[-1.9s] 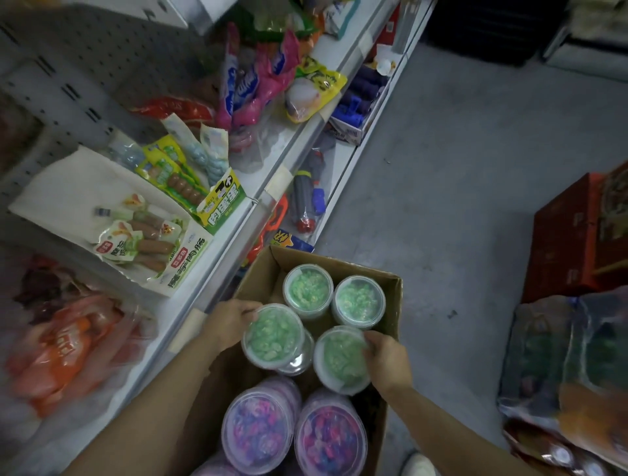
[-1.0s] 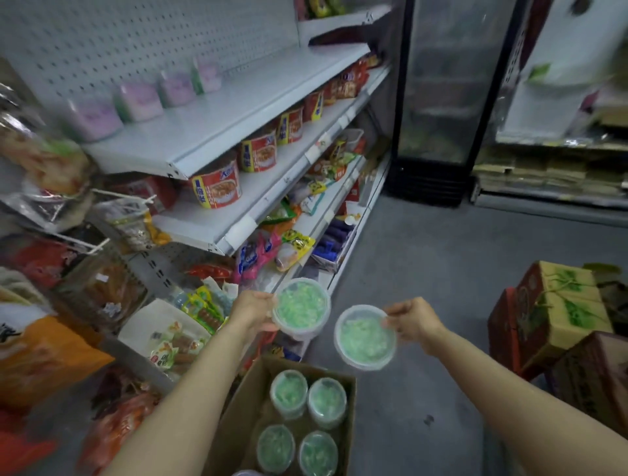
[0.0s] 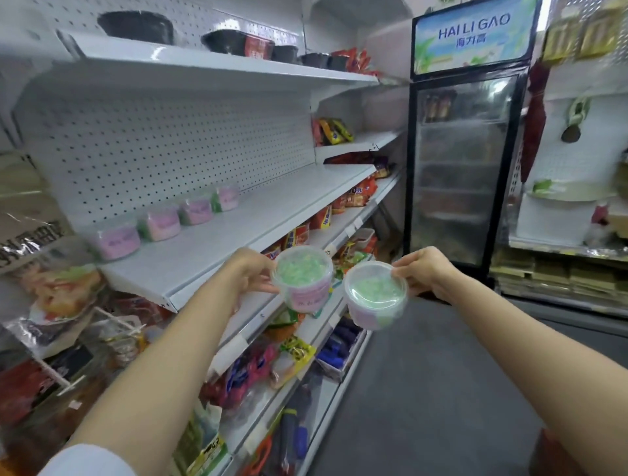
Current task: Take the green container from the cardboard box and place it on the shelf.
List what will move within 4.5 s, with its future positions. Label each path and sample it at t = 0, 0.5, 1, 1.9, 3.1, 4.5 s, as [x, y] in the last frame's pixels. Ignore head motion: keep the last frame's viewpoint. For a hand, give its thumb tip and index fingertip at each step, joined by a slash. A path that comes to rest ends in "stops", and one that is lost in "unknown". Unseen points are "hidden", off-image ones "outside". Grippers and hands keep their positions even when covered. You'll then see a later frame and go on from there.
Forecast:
clear tub of green pods: [303, 279] [272, 225] [199, 232] [134, 252] stops
clear tub of green pods: [376, 295] [332, 224] [265, 206] [189, 226] stops
left hand: [279, 273]/[278, 273] [249, 216]/[249, 219] [182, 220]/[178, 226] [102, 234]/[103, 246] [166, 252]/[109, 249] [155, 260]/[115, 248]
right hand: [390, 274]/[391, 269] [345, 211]/[345, 209] [269, 190]/[269, 190] [187, 197]/[191, 202] [199, 228]/[196, 214] [204, 228]/[194, 215]

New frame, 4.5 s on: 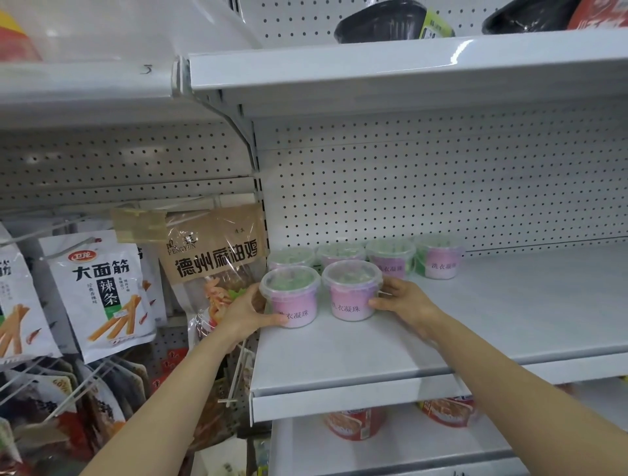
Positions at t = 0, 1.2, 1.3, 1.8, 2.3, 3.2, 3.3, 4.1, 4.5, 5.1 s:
left hand: [290, 323]/[274, 287] [360, 364]/[389, 242] [371, 375]/[408, 248] outside/[395, 348] outside outside outside outside outside outside
right hand: [368, 306]/[370, 278] [490, 400]/[557, 262] [513, 420]/[591, 268] unknown

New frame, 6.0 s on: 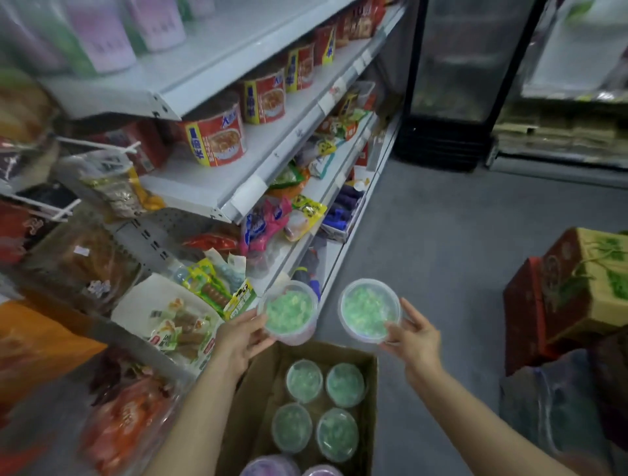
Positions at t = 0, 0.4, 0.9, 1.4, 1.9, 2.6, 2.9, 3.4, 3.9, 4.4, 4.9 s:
clear tub of green pods: [290, 313] [325, 214] [377, 76] outside outside [223, 1] outside [215, 2] [199, 8] [193, 9] [194, 10]
clear tub of green pods: [369, 311] [424, 217] [479, 88] outside outside outside outside outside [233, 0] stops
left hand: [268, 317]/[264, 311] [298, 213]/[293, 211] [343, 75]/[335, 76] outside outside outside outside [243, 6]/[199, 9] [223, 12]/[189, 17] [220, 13]/[186, 22] [217, 15]/[187, 21]
right hand: [385, 323]/[398, 301] [457, 227]/[461, 203] [524, 87]/[522, 63] outside outside outside outside outside outside outside outside

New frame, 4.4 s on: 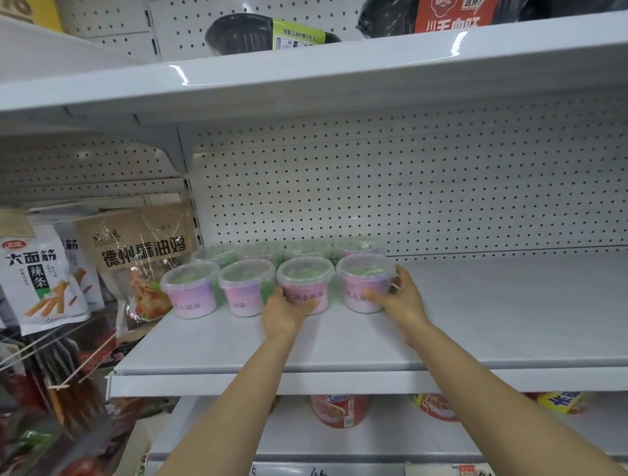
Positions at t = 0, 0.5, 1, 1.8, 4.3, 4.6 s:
clear tub of green pods: [306, 285] [306, 285] [306, 285] [306, 284] hidden outside
clear tub of green pods: [366, 282] [366, 282] [366, 283] [365, 282] [222, 335] [222, 335]
left hand: [320, 300]/[291, 291] [317, 300]/[292, 291] [315, 300]/[291, 289] [306, 310]/[282, 292] outside outside
right hand: [362, 292]/[386, 264] [364, 292]/[386, 263] [362, 292]/[386, 262] [371, 294]/[400, 263] unknown

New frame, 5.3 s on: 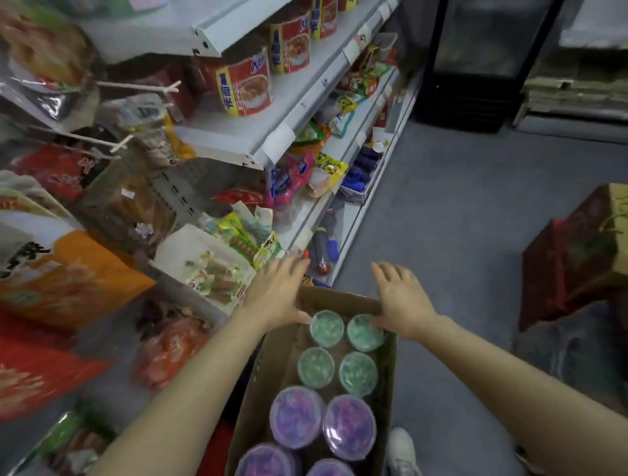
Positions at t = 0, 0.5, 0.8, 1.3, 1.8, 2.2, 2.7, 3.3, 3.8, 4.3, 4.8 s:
clear tub of green pods: [316, 368] [316, 368] [316, 364] [315, 367] [312, 368] [308, 365] [301, 349] [310, 302] [305, 228] [368, 92] outside
clear tub of green pods: [358, 374] [358, 374] [355, 372] [357, 373] [354, 375] [350, 370] [349, 354] [361, 311] [376, 240] [443, 106] outside
left hand: [315, 317]/[308, 254] [315, 346]/[312, 315] [307, 359]/[307, 339] [309, 349]/[315, 348] [306, 351]/[310, 346] [299, 351]/[307, 350] [287, 343]/[292, 332] [290, 302]/[289, 300] [276, 230]/[277, 228] [324, 104]/[323, 98] outside
right hand: [366, 319]/[373, 259] [365, 360]/[365, 326] [356, 397]/[363, 368] [353, 391]/[355, 390] [363, 384]/[361, 380] [359, 379]/[363, 372] [361, 363]/[365, 353] [377, 318]/[383, 311] [403, 248]/[406, 239] [483, 101]/[486, 92] outside

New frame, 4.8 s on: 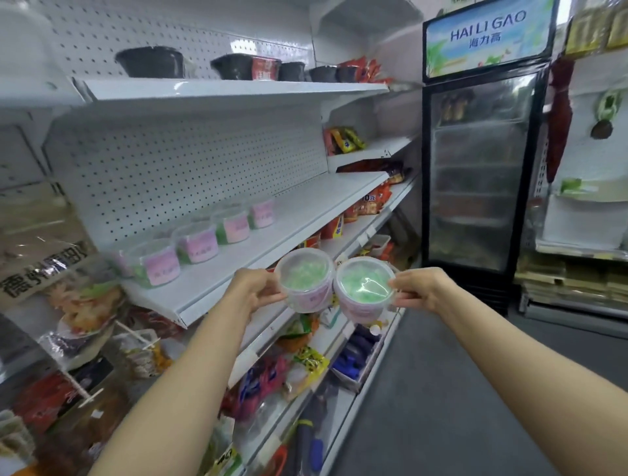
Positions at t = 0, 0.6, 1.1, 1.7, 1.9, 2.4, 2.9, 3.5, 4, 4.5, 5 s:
clear tub of green pods: [305, 280] [223, 244] [206, 255] [250, 231] [252, 230] [258, 229] stops
clear tub of green pods: [364, 290] [278, 236] [252, 235] [284, 215] stops
left hand: [282, 281]/[280, 279] [196, 245]/[197, 241] [176, 258]/[177, 255] [225, 237]/[227, 234] [228, 235]/[230, 233] [236, 231]/[236, 230] [238, 228]/[235, 229] [241, 226]/[240, 227] [237, 224]/[235, 230] [254, 211]/[219, 201] [255, 211]/[226, 171]
right hand: [387, 286]/[390, 282] [296, 229]/[299, 229] [268, 225]/[267, 223] [294, 207]/[295, 206] [291, 204]/[293, 202] [286, 201]/[287, 200] [291, 196]/[288, 198] [290, 196]/[288, 198] [290, 196]/[289, 197] [294, 189]/[294, 179] [296, 189]/[294, 161]

